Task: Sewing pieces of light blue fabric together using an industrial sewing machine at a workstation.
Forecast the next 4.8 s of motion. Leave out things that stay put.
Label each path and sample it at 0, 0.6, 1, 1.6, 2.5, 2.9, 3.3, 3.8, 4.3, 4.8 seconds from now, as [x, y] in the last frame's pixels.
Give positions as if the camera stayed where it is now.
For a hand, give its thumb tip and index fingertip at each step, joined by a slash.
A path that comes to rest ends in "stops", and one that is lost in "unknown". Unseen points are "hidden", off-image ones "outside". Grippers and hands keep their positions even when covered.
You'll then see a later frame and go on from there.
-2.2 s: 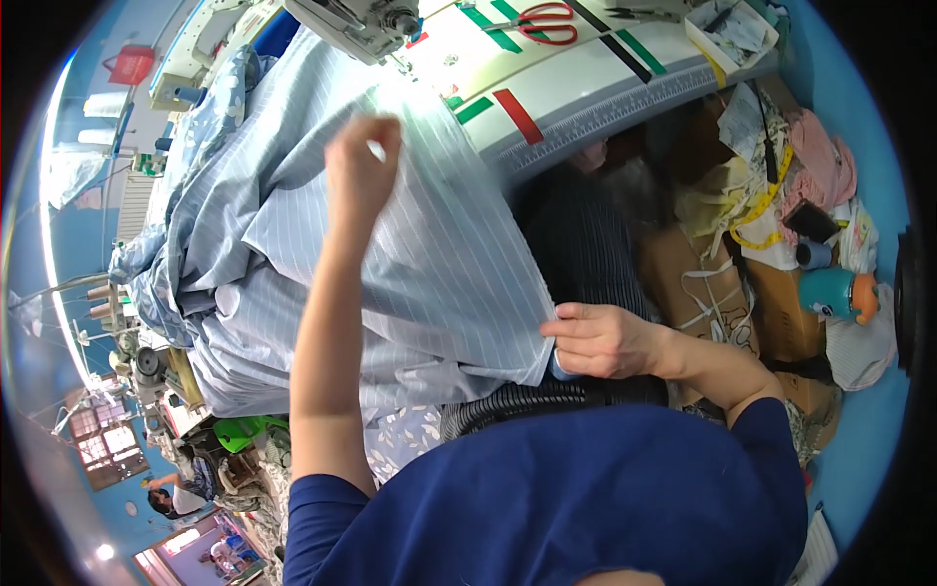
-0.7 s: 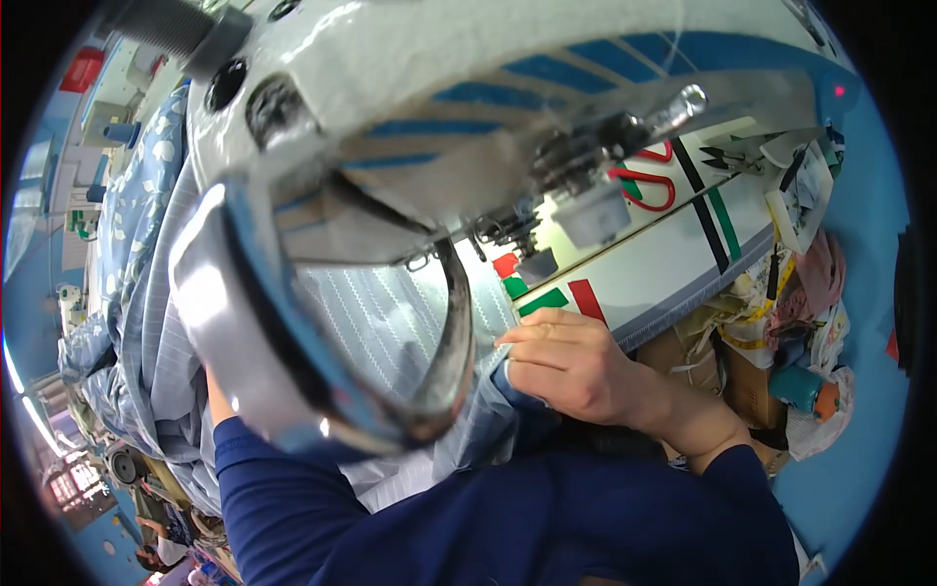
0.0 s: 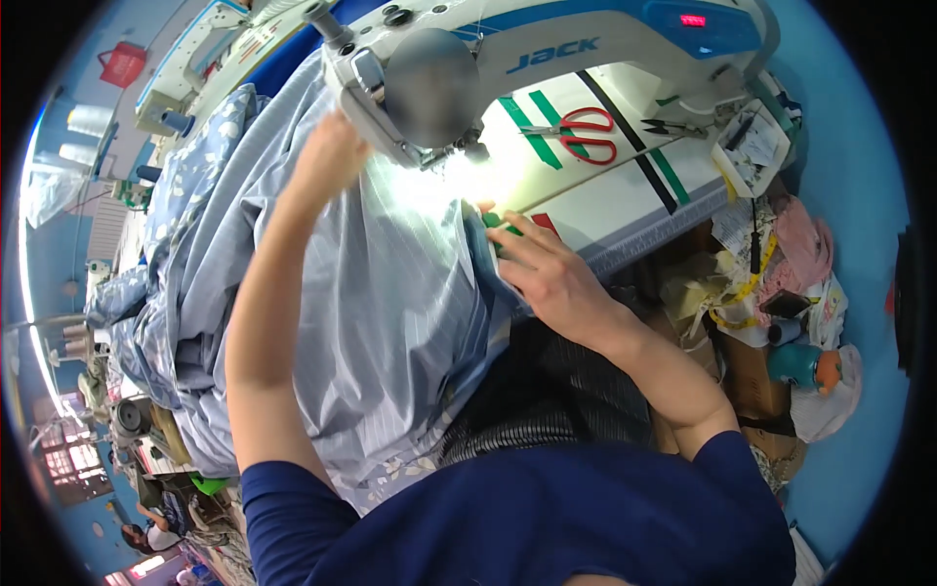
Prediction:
light blue striped and floral fabric: [366, 286] [346, 366] [323, 364] [383, 360] [427, 398] [410, 379] [407, 373] [360, 357] [381, 369] [414, 396]
narrow floral piping strip: hidden [571, 292] [571, 292] [571, 292] [571, 292] [571, 292] [571, 292] [539, 343] [524, 354] [551, 409]
left hand: [368, 142]/[369, 113] [378, 403]/[374, 399] [396, 408]/[393, 402] [297, 271]/[280, 246] [535, 377]/[543, 373] [533, 375]/[545, 369] [533, 381]/[535, 378] [519, 392]/[524, 368] [529, 390]/[549, 375] [538, 439]/[558, 429]
right hand: [514, 273]/[507, 265] [486, 423]/[478, 417] [423, 423]/[424, 415] [586, 474]/[582, 468] [588, 475]/[583, 468] [589, 475]/[583, 468] [590, 473]/[585, 463] [573, 390]/[571, 382] [527, 398]/[527, 396] [563, 463]/[559, 459]

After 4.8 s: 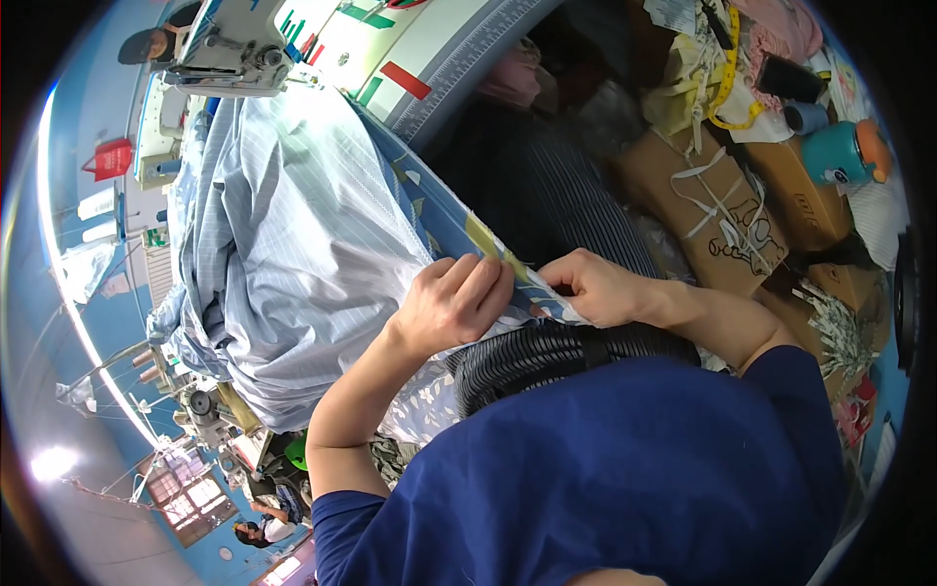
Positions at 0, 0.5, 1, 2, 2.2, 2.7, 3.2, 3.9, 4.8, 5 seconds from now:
light blue striped and floral fabric: [300, 249] [308, 246] [305, 246] [293, 233] [291, 229] [321, 221] [328, 200] [314, 198] [278, 233] [279, 255]
narrow floral piping strip: [498, 249] [481, 248] [545, 305] [525, 283] [520, 285] hidden hidden hidden [454, 124] [454, 124]
left hand: [486, 285]/[500, 265] [502, 309]/[507, 299] [498, 313]/[498, 308] [441, 283]/[444, 272] [457, 319]/[457, 310] [297, 116]/[293, 100] [318, 84]/[310, 72] [281, 57]/[274, 50] [314, 157]/[304, 139] [338, 192]/[326, 172]
right hand: [533, 313]/[533, 312] [549, 324]/[550, 317] [497, 248]/[487, 244] [497, 259]/[485, 254] [494, 261]/[485, 257] [500, 266]/[495, 263] [493, 238]/[488, 235] [387, 145]/[375, 141] [539, 225]/[521, 216] [483, 220]/[472, 188]

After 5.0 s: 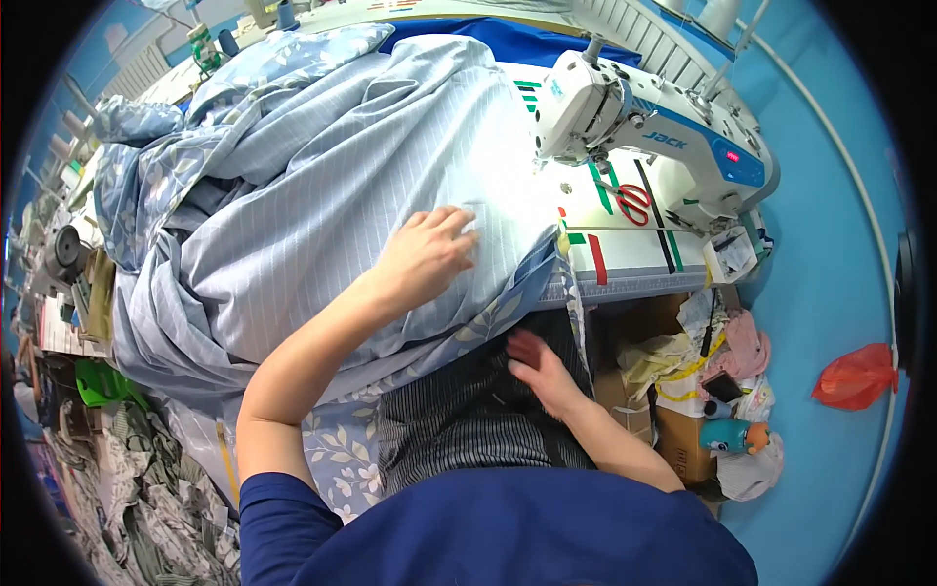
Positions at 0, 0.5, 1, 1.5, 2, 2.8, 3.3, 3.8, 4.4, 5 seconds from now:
light blue striped and floral fabric: [344, 234] [346, 222] [432, 224] [407, 219] [400, 220] [397, 218] [390, 219] [375, 253] [365, 204] [374, 185]
left hand: [467, 258]/[473, 233] [493, 216]/[492, 191] [509, 82]/[509, 77] [496, 67]/[501, 68] [470, 55]/[469, 49] [471, 49]/[487, 51] [467, 50]/[486, 49] [455, 201]/[461, 183] [488, 133]/[490, 120] [497, 94]/[497, 81]
right hand: [511, 364]/[514, 334] [428, 358]/[425, 349] [524, 415]/[519, 405] [545, 406]/[541, 394] [544, 404]/[545, 387] [542, 409]/[544, 391] [541, 407]/[540, 395] [524, 394]/[521, 370] [627, 215]/[621, 205] [504, 94]/[509, 90]

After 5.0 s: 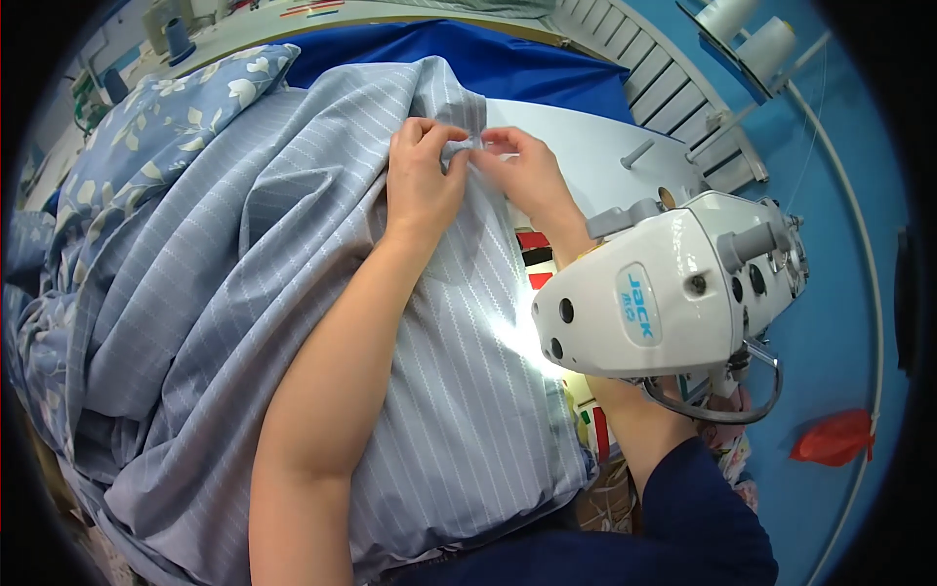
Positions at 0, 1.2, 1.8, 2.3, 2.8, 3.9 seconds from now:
light blue striped and floral fabric: [293, 308] [294, 286] stops
left hand: [461, 159]/[462, 138] [471, 157]/[466, 160] [470, 155]/[466, 162] [467, 150]/[471, 162] [467, 150]/[472, 159] [473, 155]/[468, 166]

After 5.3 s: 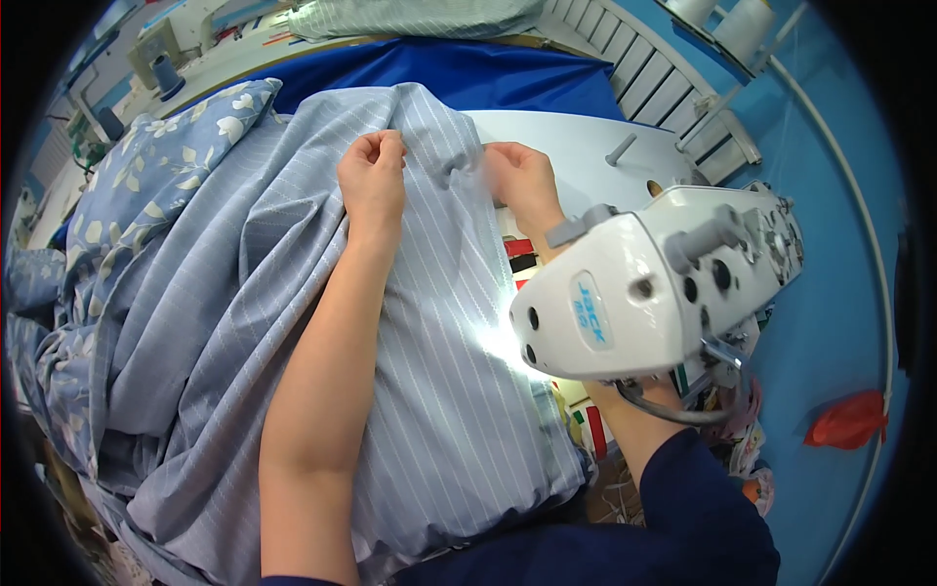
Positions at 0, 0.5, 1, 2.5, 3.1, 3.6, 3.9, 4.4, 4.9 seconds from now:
light blue striped and floral fabric: [286, 315] [388, 537] [388, 537] [388, 537] [315, 576] [307, 522] [339, 524] [301, 577] outside
narrow floral piping strip: hidden hidden [581, 455] [600, 490] stops
left hand: [394, 131]/[402, 140] [595, 33]/[564, 10] [417, 295]/[409, 245] [327, 576]/[325, 569] [357, 563]/[317, 563] [256, 557]/[187, 563] [292, 535]/[264, 542] unknown
right hand: [480, 155]/[475, 156] [580, 215]/[566, 206] [574, 472]/[559, 464] [435, 571]/[416, 574] [417, 571]/[402, 569] [715, 403]/[700, 380] [741, 411]/[729, 394] [730, 364]/[717, 341] outside

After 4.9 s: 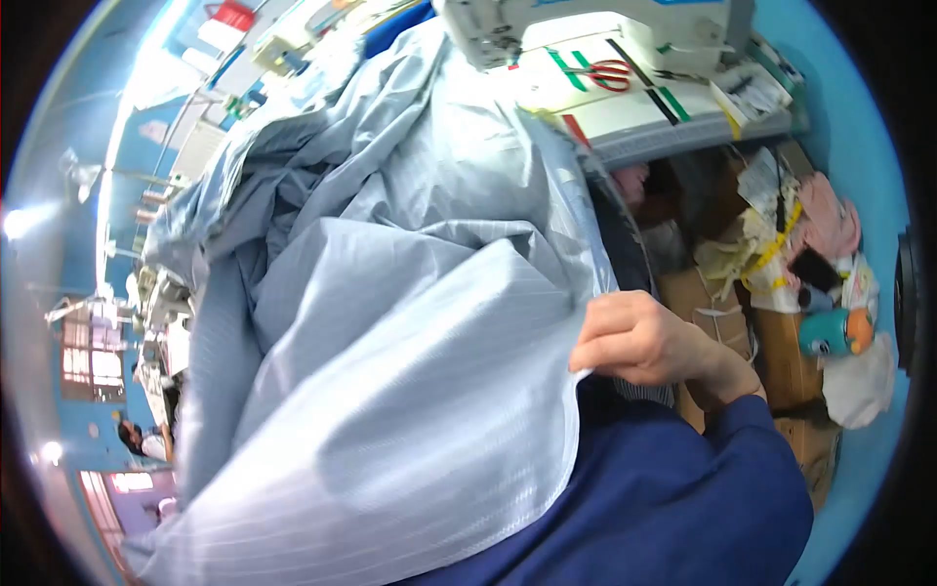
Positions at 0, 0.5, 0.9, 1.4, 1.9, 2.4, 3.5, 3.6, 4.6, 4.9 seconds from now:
light blue striped and floral fabric: [395, 308] [436, 227] [422, 216] [444, 215] [447, 202] [440, 203] [435, 212] [424, 216] [493, 252] [498, 243]
narrow floral piping strip: [630, 220] [630, 220] [630, 220] [630, 220] [630, 220] [630, 220] [545, 294] [543, 298] [577, 326] [579, 308]
left hand: [57, 466]/[54, 459] [384, 204]/[371, 185] [351, 171]/[343, 158] [382, 164]/[382, 159] [555, 250]/[549, 248] [539, 248]/[535, 247] [536, 281]/[551, 260] [532, 284]/[548, 264] [577, 397]/[600, 384] [585, 395]/[604, 384]
right hand: [595, 355]/[586, 352] [603, 385]/[595, 386] [565, 345]/[566, 337] [558, 223]/[558, 221] [559, 240]/[556, 246] [565, 241]/[564, 243] [601, 257]/[590, 241] [594, 256]/[581, 241] [604, 366]/[602, 356] [605, 368]/[599, 359]

